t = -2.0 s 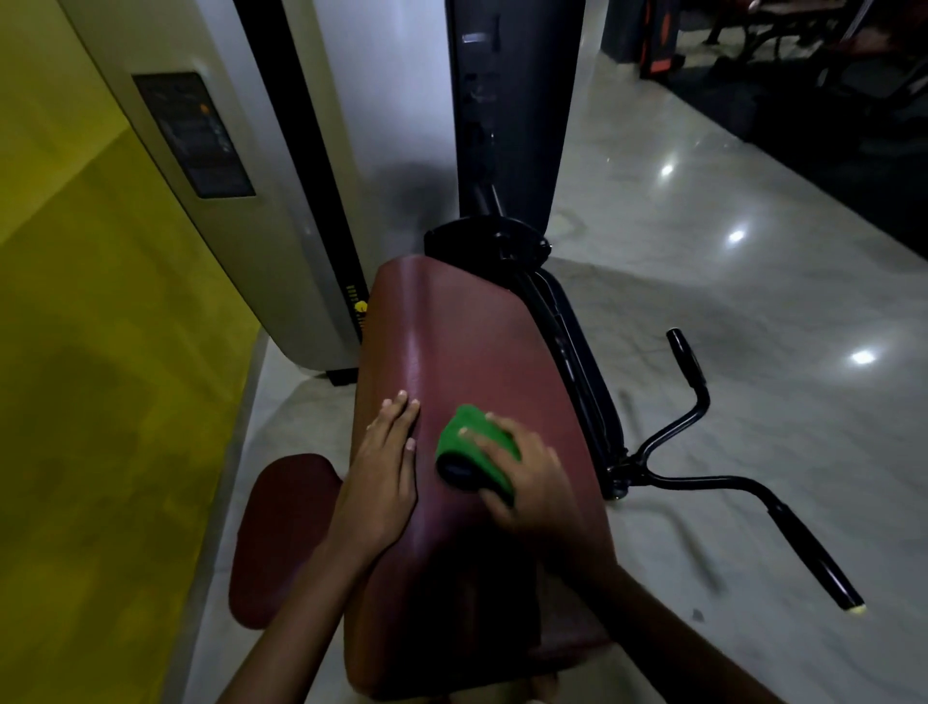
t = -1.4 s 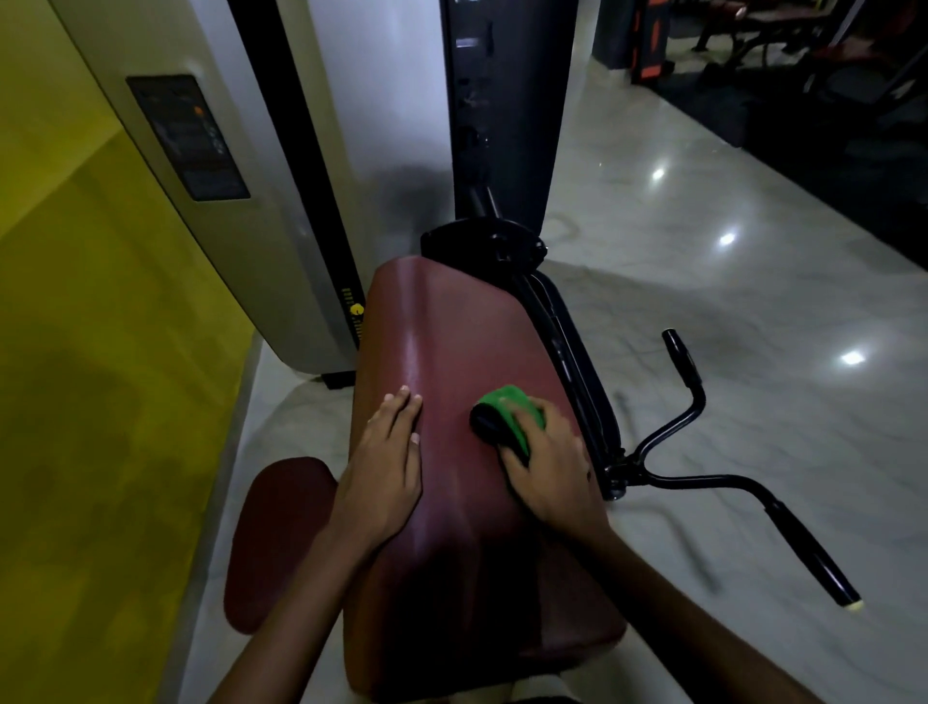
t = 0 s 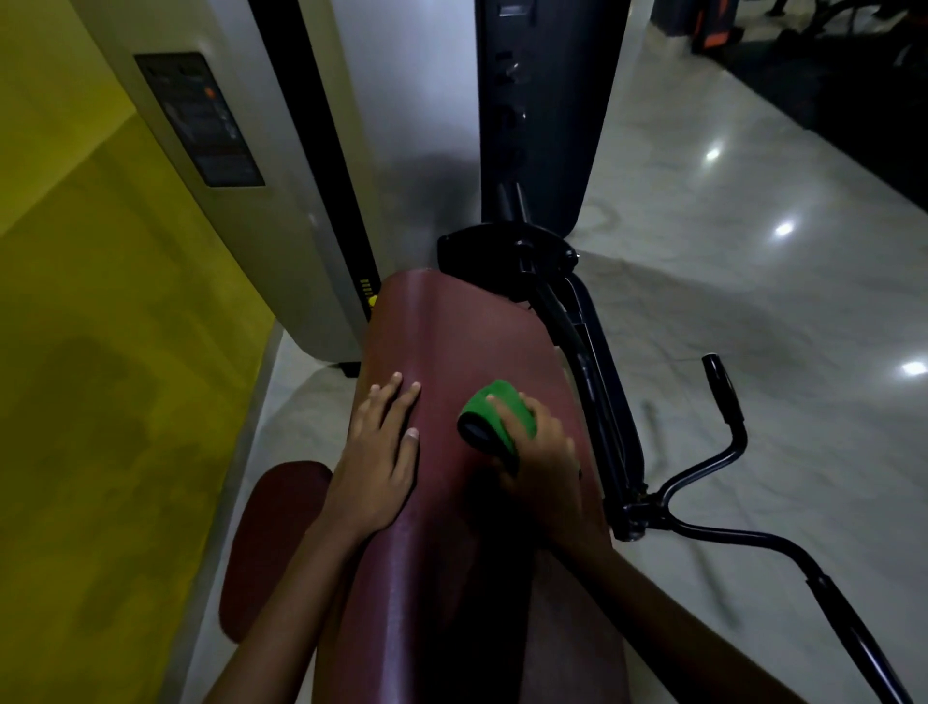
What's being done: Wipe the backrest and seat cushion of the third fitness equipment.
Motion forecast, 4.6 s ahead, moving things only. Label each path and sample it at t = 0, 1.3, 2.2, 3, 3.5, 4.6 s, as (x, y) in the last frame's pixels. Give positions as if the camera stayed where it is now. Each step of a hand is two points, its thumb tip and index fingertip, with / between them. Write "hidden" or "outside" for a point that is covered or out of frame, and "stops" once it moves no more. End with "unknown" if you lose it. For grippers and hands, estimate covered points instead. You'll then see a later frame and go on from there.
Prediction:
green and black cleaning cloth: (496, 421) (440, 394) (496, 368) (469, 306) (470, 298) (475, 284)
left hand: (413, 426)/(416, 381) (409, 414)/(392, 375) (427, 398)/(393, 359) (450, 342)/(408, 318) (452, 338)/(409, 314) (455, 305)/(421, 282)
right hand: (490, 456)/(497, 406) (457, 420)/(425, 367) (504, 398)/(486, 350) (481, 331)/(462, 283) (477, 324)/(459, 278) (465, 270)/(457, 249)

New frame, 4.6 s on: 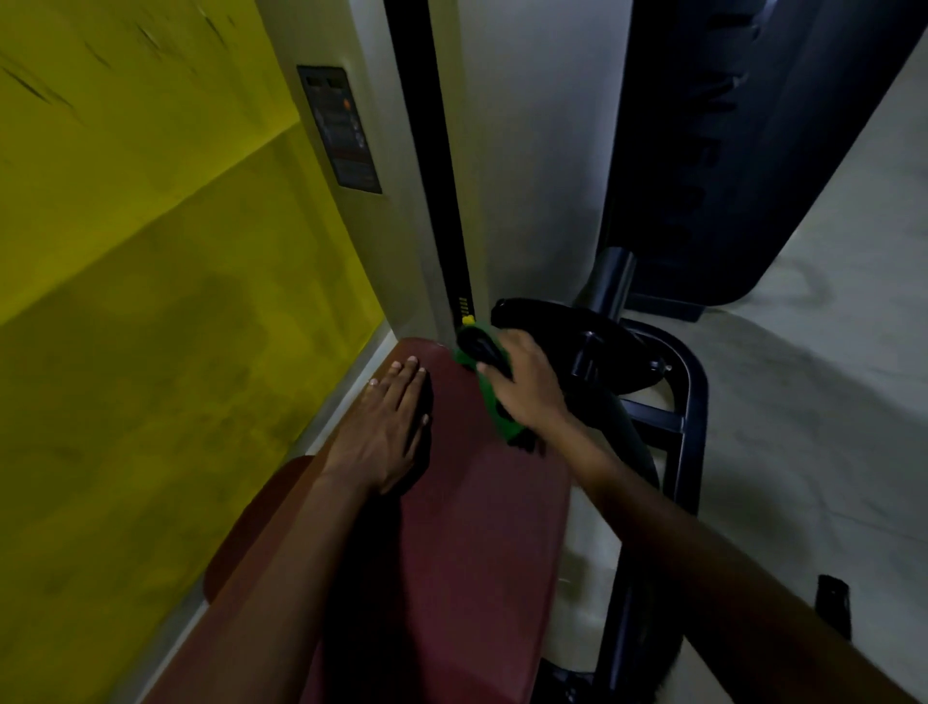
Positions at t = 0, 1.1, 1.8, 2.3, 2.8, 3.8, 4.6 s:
green and black cleaning cloth: (490, 380) (532, 395) (572, 437) (575, 463) (578, 478) (573, 575) outside
left hand: (426, 414)/(418, 366) (430, 404)/(420, 367) (431, 415)/(428, 376) (486, 487)/(485, 450) (486, 490)/(484, 451) (477, 583)/(504, 533) (469, 602)/(502, 566)
right hand: (479, 364)/(487, 332) (510, 367)/(509, 375) (570, 409)/(563, 412) (586, 445)/(574, 448) (587, 453)/(578, 454) (579, 546)/(570, 556) outside

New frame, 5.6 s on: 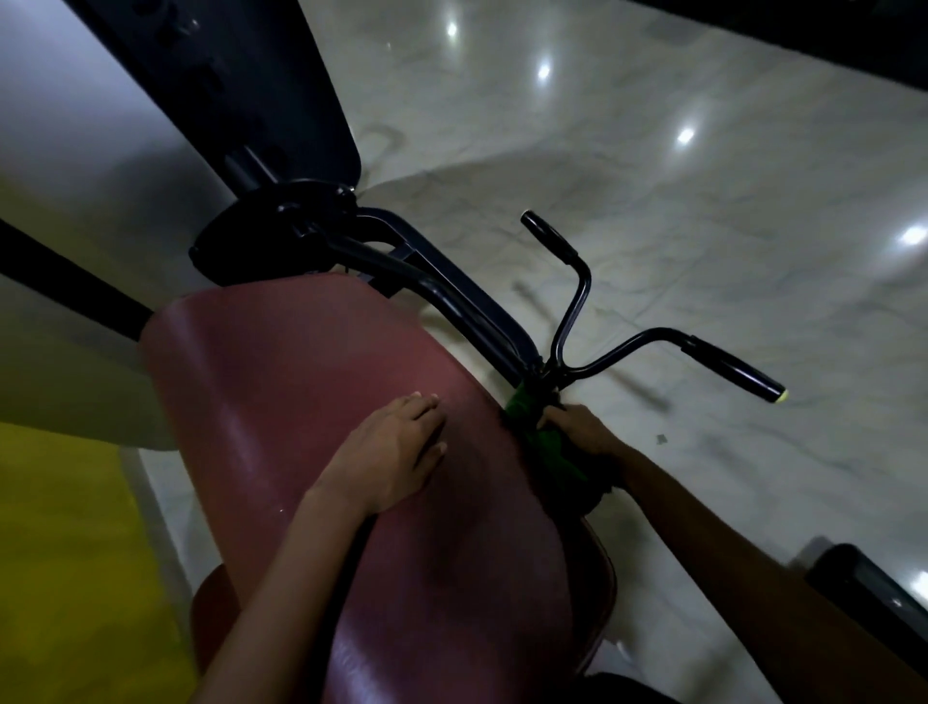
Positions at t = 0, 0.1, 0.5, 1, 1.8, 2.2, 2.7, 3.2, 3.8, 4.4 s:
green and black cleaning cloth: (550, 447) (569, 470) (549, 445) (578, 490) (620, 578) (644, 631) (634, 702) outside outside outside
left hand: (445, 445)/(445, 406) (448, 442)/(447, 403) (463, 449)/(465, 405) (496, 480)/(503, 434) (511, 542)/(536, 503) (543, 580)/(553, 527) (544, 634)/(565, 560) (515, 677)/(549, 614) (502, 697)/(529, 643) (505, 690)/(512, 642)
right hand: (539, 416)/(542, 433) (552, 437)/(554, 454) (542, 425)/(547, 441) (568, 452)/(571, 475) (621, 540)/(624, 561) (641, 580)/(641, 603) (646, 648)/(639, 674) outside outside outside

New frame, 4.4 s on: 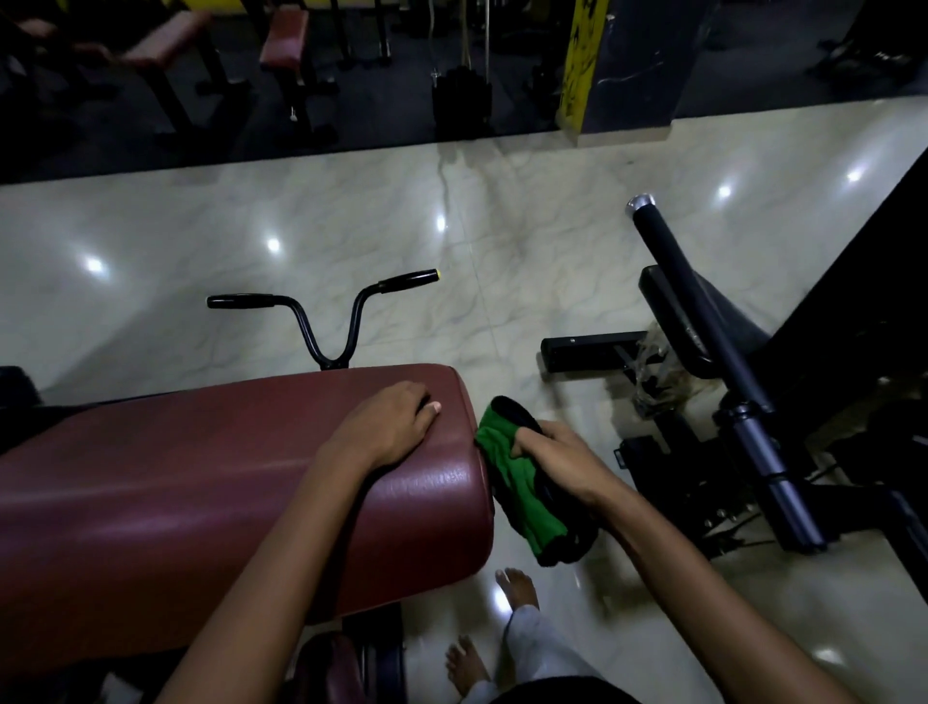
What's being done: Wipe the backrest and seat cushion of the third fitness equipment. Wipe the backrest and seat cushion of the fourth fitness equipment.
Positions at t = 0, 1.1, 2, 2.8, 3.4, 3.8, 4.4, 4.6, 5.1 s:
green and black cleaning cloth: (531, 482) (515, 226) (462, 156) (329, 139) (477, 24) (602, 11) (743, 38) (776, 52) (804, 106)
left hand: (436, 403)/(425, 405) (433, 207)/(428, 188) (373, 154)/(362, 137) (247, 147)/(223, 131) (419, 18)/(408, 9) outside outside (757, 9)/(775, 8) (837, 43)/(866, 39)
right hand: (511, 444)/(518, 456) (486, 184)/(508, 189) (431, 124)/(447, 130) (292, 116)/(305, 120) outside/(459, 2) outside (763, 0)/(778, 14) (797, 20)/(820, 35) (839, 75)/(853, 98)

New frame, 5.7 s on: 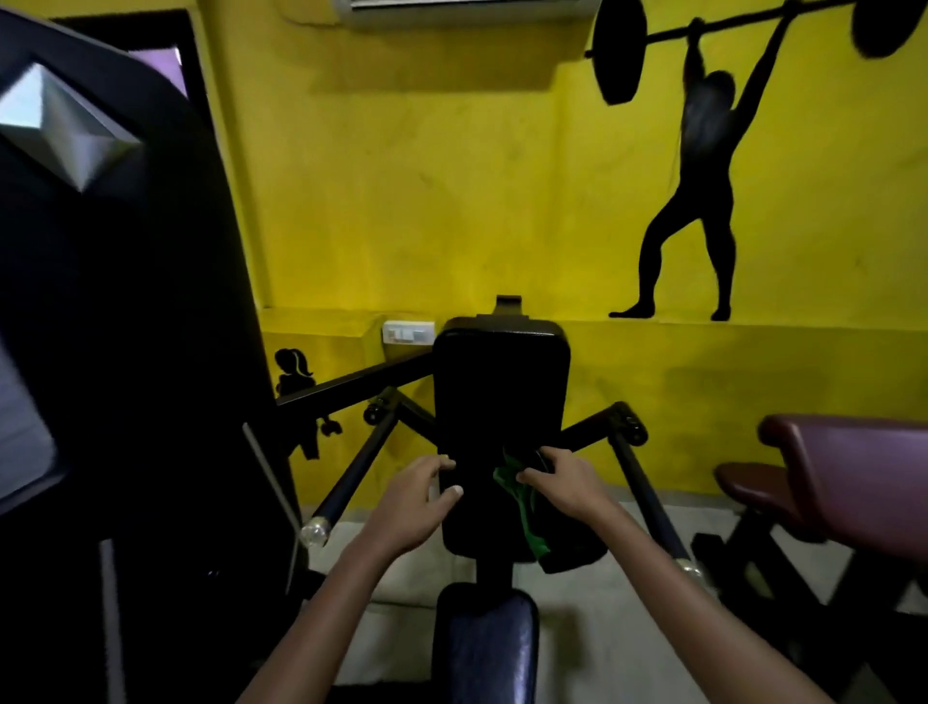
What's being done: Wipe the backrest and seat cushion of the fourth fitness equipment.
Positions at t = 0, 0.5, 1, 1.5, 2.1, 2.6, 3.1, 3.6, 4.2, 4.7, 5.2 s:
green and black cleaning cloth: (544, 515) (533, 386) (514, 302) (477, 307) (514, 309) (552, 317) (572, 386) (570, 407) (542, 400) (532, 378) (511, 377)
left hand: (456, 479)/(454, 451) (462, 387)/(458, 363) (471, 326)/(461, 301) (460, 344)/(445, 337) (471, 333)/(471, 299) (492, 334)/(491, 304) (541, 339)/(541, 312) (541, 345)/(537, 322) (489, 325)/(502, 312) (469, 321)/(486, 313) (463, 323)/(481, 314)
right hand: (524, 470)/(525, 453) (519, 356)/(528, 342) (505, 282)/(519, 269) (456, 307)/(467, 292) (505, 309)/(518, 295) (541, 315)/(553, 299) (573, 358)/(575, 360) (573, 376)/(576, 376) (536, 418)/(516, 398) (526, 397)/(500, 382) (504, 402)/(480, 388)

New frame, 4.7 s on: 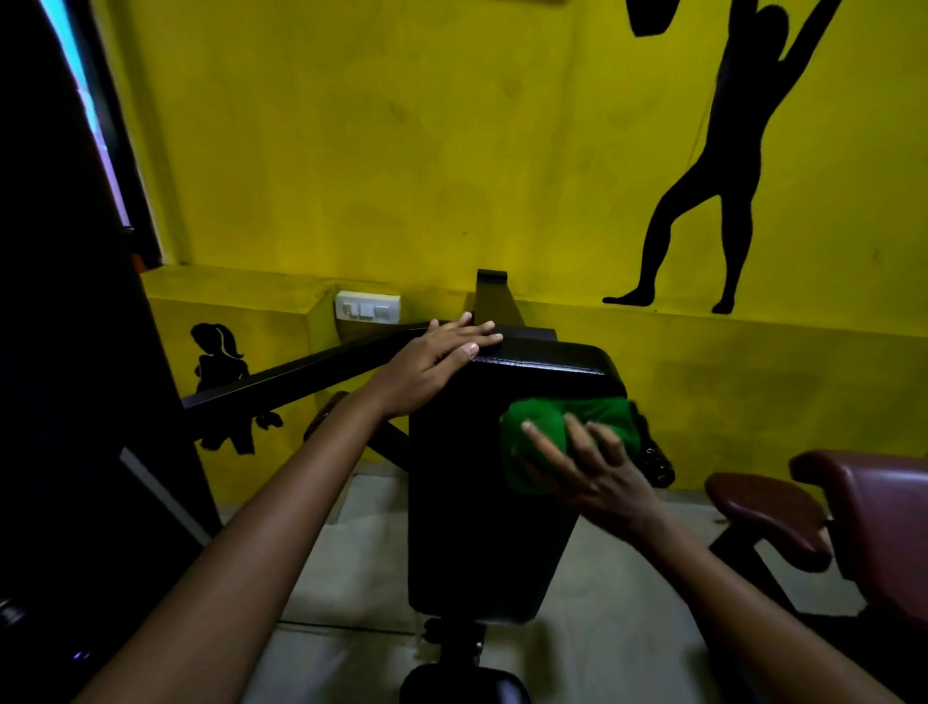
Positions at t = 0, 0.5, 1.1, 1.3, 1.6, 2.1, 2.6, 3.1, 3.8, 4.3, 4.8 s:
green and black cleaning cloth: (566, 438) (533, 435) (491, 445) (469, 406) (464, 436) (465, 450) (477, 468) (481, 464) (474, 488) (514, 513) (542, 489)
left hand: (472, 345)/(499, 331) (462, 347)/(489, 331) (456, 348)/(488, 332) (458, 348)/(491, 336) (456, 347)/(490, 333) (456, 371)/(490, 338) (456, 385)/(488, 350) (455, 388)/(487, 349) (457, 385)/(491, 350) (460, 387)/(494, 349) (476, 407)/(524, 387)
right hand: (551, 463)/(516, 445) (519, 473)/(485, 452) (479, 467)/(438, 439) (453, 435)/(417, 403) (456, 463)/(414, 433) (452, 466)/(422, 441) (464, 497)/(427, 470) (458, 499)/(429, 473) (446, 500)/(437, 468) (487, 506)/(529, 524) (505, 485)/(562, 490)

